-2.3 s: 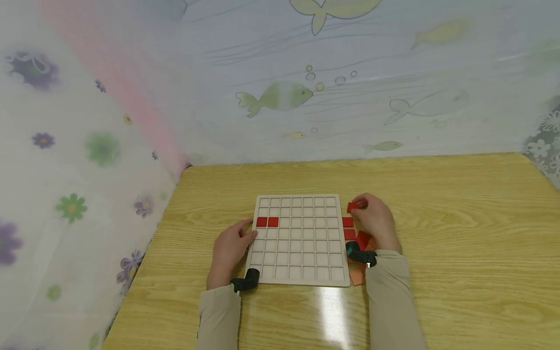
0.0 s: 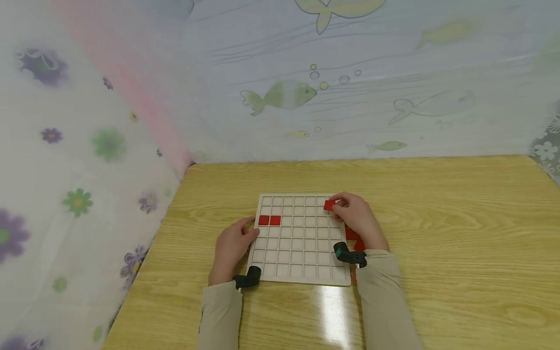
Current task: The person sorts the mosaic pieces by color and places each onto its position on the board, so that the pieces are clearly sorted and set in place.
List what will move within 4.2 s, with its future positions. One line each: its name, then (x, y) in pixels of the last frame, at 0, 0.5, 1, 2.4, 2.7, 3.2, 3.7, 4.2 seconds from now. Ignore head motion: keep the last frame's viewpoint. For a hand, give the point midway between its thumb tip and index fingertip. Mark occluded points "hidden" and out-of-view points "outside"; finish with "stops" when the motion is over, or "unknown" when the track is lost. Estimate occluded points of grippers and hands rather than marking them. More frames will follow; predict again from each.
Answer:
red square mosaic tile: (329, 205) (319, 208) (313, 211) (299, 215) (296, 217) (294, 219) stops
right hand: (329, 204) (320, 207) (313, 210) (299, 214) (297, 215) (294, 218) stops

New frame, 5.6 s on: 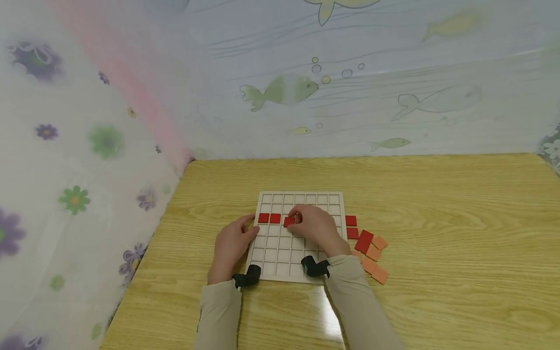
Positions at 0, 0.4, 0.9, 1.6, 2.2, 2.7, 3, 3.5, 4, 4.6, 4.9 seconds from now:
right hand: (286, 223) (286, 221) (285, 219) (285, 218) (286, 219) (286, 219) (287, 218) (277, 216) (284, 217) (303, 225) (307, 225)

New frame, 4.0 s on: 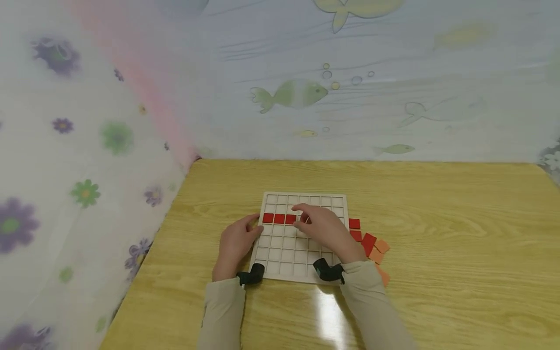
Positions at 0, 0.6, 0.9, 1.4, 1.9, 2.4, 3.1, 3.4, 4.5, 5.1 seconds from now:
right hand: (290, 218) (308, 225) (313, 226) (322, 225) (336, 221) (343, 220) (351, 220) stops

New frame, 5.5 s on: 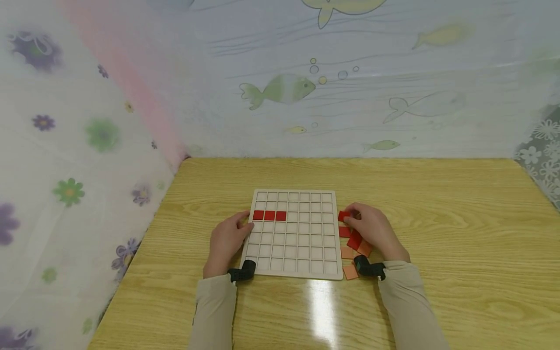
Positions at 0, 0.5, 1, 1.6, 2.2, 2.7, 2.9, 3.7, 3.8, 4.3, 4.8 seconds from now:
red square mosaic tile: (344, 216) (346, 211) (344, 209) (339, 207) (333, 208) (325, 211) (321, 213) (307, 221) (307, 222) (304, 220) (299, 219)
right hand: (342, 218) (344, 213) (342, 209) (336, 206) (330, 207) (322, 211) (318, 212) (305, 219) (304, 219) (302, 219) (298, 217)

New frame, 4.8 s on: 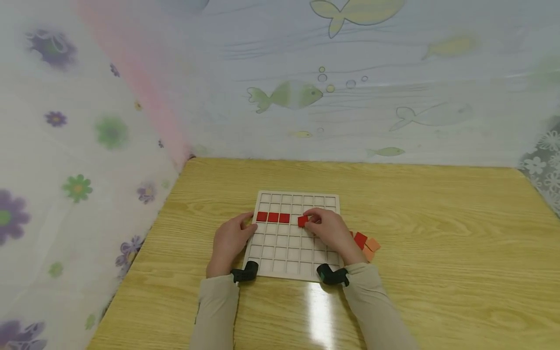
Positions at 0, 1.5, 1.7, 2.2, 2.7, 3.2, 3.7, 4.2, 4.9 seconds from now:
right hand: (302, 220) (297, 219) (296, 219) (296, 218) (296, 219) (296, 219) (300, 215) (315, 213) (348, 217)

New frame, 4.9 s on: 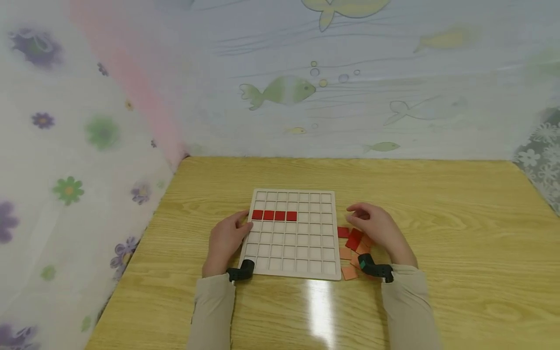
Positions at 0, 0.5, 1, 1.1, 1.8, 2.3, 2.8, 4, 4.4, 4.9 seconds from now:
red square mosaic tile: (343, 232) (343, 232) (343, 231) (344, 231) (342, 228) (342, 220) (334, 219) (316, 219) (314, 218) (310, 214)
right hand: (344, 214) (344, 226) (342, 231) (343, 231) (342, 225) (340, 216) (333, 214) (314, 217) (312, 216) (308, 214)

